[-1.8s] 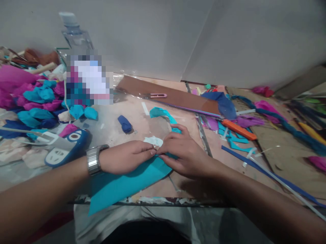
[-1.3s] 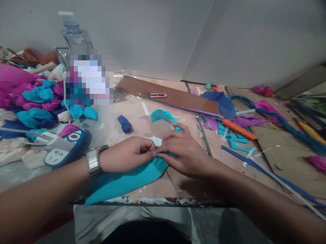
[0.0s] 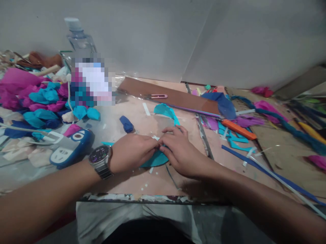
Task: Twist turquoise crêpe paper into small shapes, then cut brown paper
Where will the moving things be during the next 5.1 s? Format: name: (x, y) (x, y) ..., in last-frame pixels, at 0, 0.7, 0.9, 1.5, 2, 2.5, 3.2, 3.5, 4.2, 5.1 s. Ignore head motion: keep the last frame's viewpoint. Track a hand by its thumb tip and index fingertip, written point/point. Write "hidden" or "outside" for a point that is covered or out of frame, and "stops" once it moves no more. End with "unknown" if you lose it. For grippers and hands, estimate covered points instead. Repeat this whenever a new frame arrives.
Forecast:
turquoise crêpe paper strip: (157, 159) (158, 159) (158, 161) (158, 162) (158, 162) (159, 161) (155, 166) (155, 166) (152, 167) (152, 165)
left hand: (156, 149)/(153, 150) (157, 148)/(155, 151) (156, 149)/(152, 153) (158, 150)/(154, 153) (156, 150)/(152, 154) (156, 155)/(153, 153) (158, 154)/(150, 161) (159, 154)/(151, 162) (158, 151)/(152, 160) (159, 147)/(147, 158)

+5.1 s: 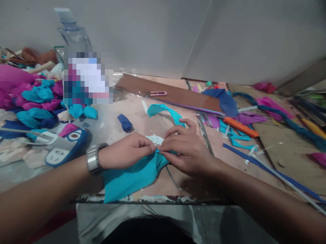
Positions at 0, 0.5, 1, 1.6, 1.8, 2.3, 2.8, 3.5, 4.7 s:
turquoise crêpe paper strip: (152, 165) (156, 164) (159, 164) (158, 162) (159, 162) (156, 163) (155, 166) (152, 170) (155, 170)
left hand: (159, 147)/(146, 158) (158, 152)/(154, 159) (157, 153)/(149, 157) (158, 152)/(152, 156) (156, 152)/(154, 155) (144, 151)/(152, 159) (158, 151)/(153, 160) (159, 157)/(147, 165) (156, 161)/(146, 165)
right hand: (161, 149)/(161, 152) (162, 149)/(161, 150) (164, 151)/(162, 154) (163, 150)/(162, 152) (164, 149)/(164, 151) (167, 149)/(168, 152) (164, 150)/(163, 152) (161, 154)/(160, 156) (165, 156)/(161, 156)

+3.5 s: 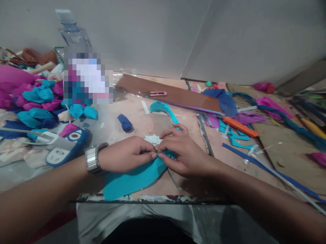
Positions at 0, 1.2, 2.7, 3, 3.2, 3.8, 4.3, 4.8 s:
turquoise crêpe paper strip: (152, 169) (155, 170) (156, 166) (158, 165) (157, 167) (152, 171) (152, 168) (152, 167)
left hand: (158, 156)/(147, 165) (156, 161)/(146, 165) (151, 160)/(153, 167) (146, 163)/(154, 168) (150, 166)/(155, 168) (156, 161)/(152, 170) (159, 150)/(153, 163) (160, 153)/(146, 161)
right hand: (160, 154)/(160, 155) (165, 156)/(161, 156) (168, 153)/(168, 155) (172, 151)/(172, 152) (169, 152)/(170, 154) (162, 153)/(160, 155) stops

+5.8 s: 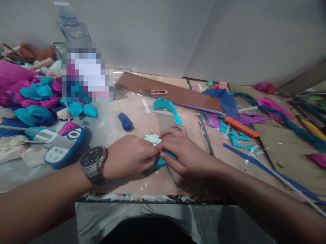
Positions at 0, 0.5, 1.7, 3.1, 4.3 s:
turquoise crêpe paper strip: (161, 162) (160, 162) (160, 163) (155, 165) (154, 164)
left hand: (156, 156)/(148, 161) (158, 154)/(149, 159) (158, 154)/(156, 158) (153, 157)/(149, 164) (144, 158)/(158, 164)
right hand: (162, 154)/(158, 156) (163, 153)/(162, 155) (166, 151)/(165, 153) (162, 152)/(160, 153) (164, 153)/(159, 154)

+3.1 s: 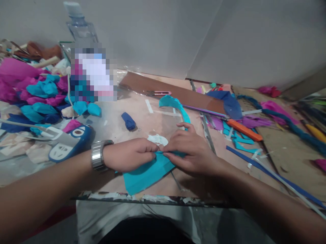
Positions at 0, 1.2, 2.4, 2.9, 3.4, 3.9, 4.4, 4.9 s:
turquoise crêpe paper strip: (158, 165) (158, 165) (159, 164) (158, 165) (160, 162) (163, 159) (162, 161) (159, 162)
left hand: (157, 158)/(152, 165) (147, 158)/(161, 165) (158, 159)/(157, 165) (165, 150)/(155, 161) (163, 151)/(154, 159) (162, 150)/(155, 155) (161, 150)/(155, 157) (163, 147)/(153, 158)
right hand: (166, 153)/(163, 154) (168, 153)/(162, 154) (167, 151)/(164, 153) (166, 151)/(163, 153) (165, 149)/(164, 151) (167, 145)/(165, 148) (165, 150)/(164, 149) (166, 147)/(164, 148)

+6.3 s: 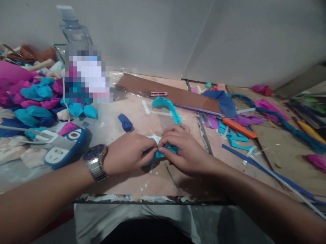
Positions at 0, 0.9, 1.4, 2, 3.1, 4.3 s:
turquoise crêpe paper strip: (159, 155) (160, 156) (161, 158) (160, 159) (155, 163) (157, 156)
right hand: (160, 149)/(161, 150) (165, 147)/(164, 151) (165, 145)/(164, 149) (165, 146)/(165, 149) (164, 155)/(158, 155) (162, 146)/(161, 148)

